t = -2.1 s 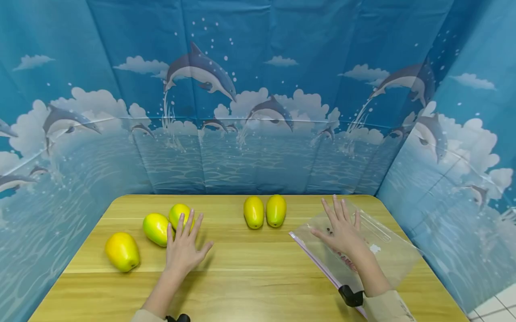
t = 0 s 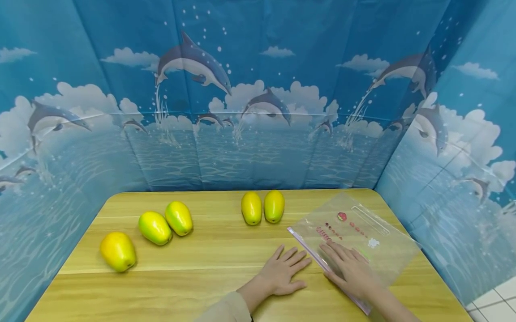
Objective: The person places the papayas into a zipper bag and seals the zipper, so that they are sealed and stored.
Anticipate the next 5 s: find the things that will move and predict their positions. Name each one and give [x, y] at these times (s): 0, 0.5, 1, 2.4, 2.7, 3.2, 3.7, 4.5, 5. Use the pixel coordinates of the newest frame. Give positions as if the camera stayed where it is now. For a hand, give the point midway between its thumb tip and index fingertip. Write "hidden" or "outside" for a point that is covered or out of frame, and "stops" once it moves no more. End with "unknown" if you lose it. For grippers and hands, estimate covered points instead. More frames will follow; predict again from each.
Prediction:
clear plastic zipper bag: [355, 245] [355, 245] [355, 245] [351, 242] [351, 242] [351, 241] [351, 237] stops
right hand: [330, 258] [328, 261] [329, 262] [344, 278] [344, 275] [347, 268] [350, 261] [353, 257] [353, 256]

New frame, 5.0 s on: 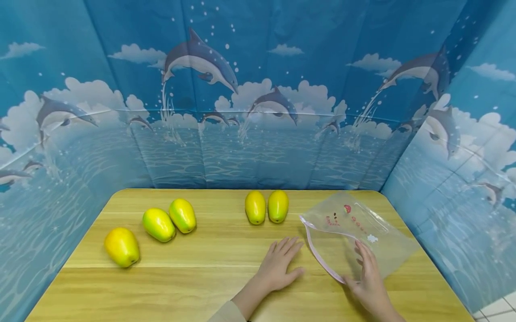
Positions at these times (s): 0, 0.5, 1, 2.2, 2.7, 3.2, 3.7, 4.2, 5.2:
yellow-orange papaya: [122, 247] [122, 247] [122, 247] [122, 246] [122, 246] [120, 248] [142, 229] [198, 218] [298, 241]
left hand: [310, 254] [254, 237] [190, 234] [135, 250] [128, 252] [126, 252] [146, 237] [202, 227] [301, 245]

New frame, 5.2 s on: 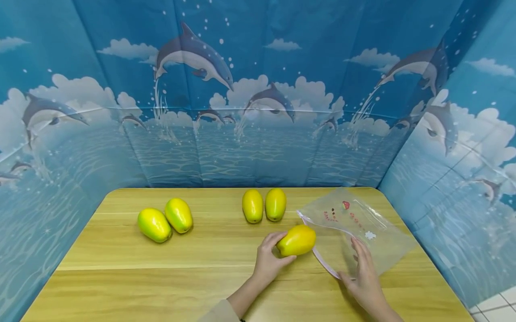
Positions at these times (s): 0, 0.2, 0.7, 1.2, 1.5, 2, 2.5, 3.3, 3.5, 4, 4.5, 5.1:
yellow-orange papaya: [297, 241] [307, 244] [320, 245] [323, 243] [324, 242] [329, 241] [335, 239] stops
left hand: [300, 244] [310, 248] [324, 248] [326, 244] [326, 242] [329, 242] [333, 241] [337, 241] [336, 241] [323, 241] [289, 236] [221, 225]

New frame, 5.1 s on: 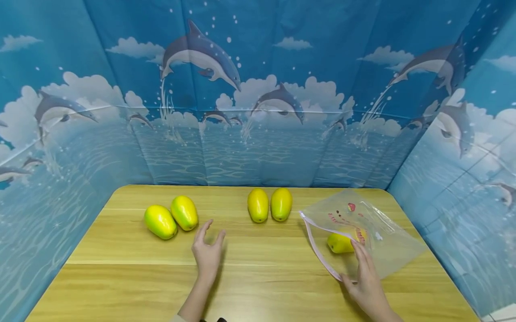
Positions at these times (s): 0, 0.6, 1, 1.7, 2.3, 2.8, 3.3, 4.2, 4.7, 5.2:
yellow-green papaya: [160, 222] [160, 222] [161, 222] [160, 221] [158, 221] [158, 221] [165, 214] [242, 217] [286, 236] [310, 245]
left hand: [227, 226] [179, 226] [173, 227] [170, 226] [165, 226] [163, 226] [172, 222] [244, 225] [287, 241] [312, 249]

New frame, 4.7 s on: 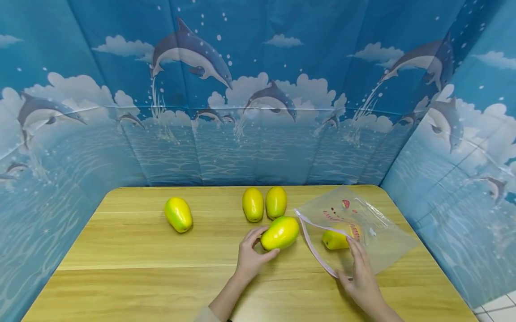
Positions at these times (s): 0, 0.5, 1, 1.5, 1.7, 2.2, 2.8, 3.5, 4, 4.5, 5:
yellow-orange papaya: [341, 237] [341, 237] [348, 235] [356, 233] [360, 231] [363, 229] [364, 229] stops
yellow-green papaya: [280, 233] [304, 243] [312, 243] [321, 243] [325, 245] [333, 247] [340, 246] [346, 244] stops
left hand: [281, 238] [306, 246] [314, 246] [323, 245] [327, 246] [334, 247] [336, 247] [344, 249] [346, 249] [332, 247] [293, 240]

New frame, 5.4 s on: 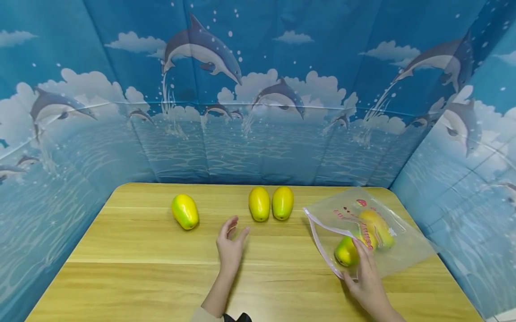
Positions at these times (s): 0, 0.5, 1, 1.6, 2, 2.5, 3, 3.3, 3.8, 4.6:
yellow-green papaya: [185, 212] [185, 212] [185, 211] [184, 211] [186, 210] [197, 206] [227, 207] [254, 213] [299, 233] [323, 242]
left hand: [251, 223] [205, 219] [199, 218] [191, 217] [192, 217] [202, 213] [230, 214] [256, 221] [300, 238] [324, 244]

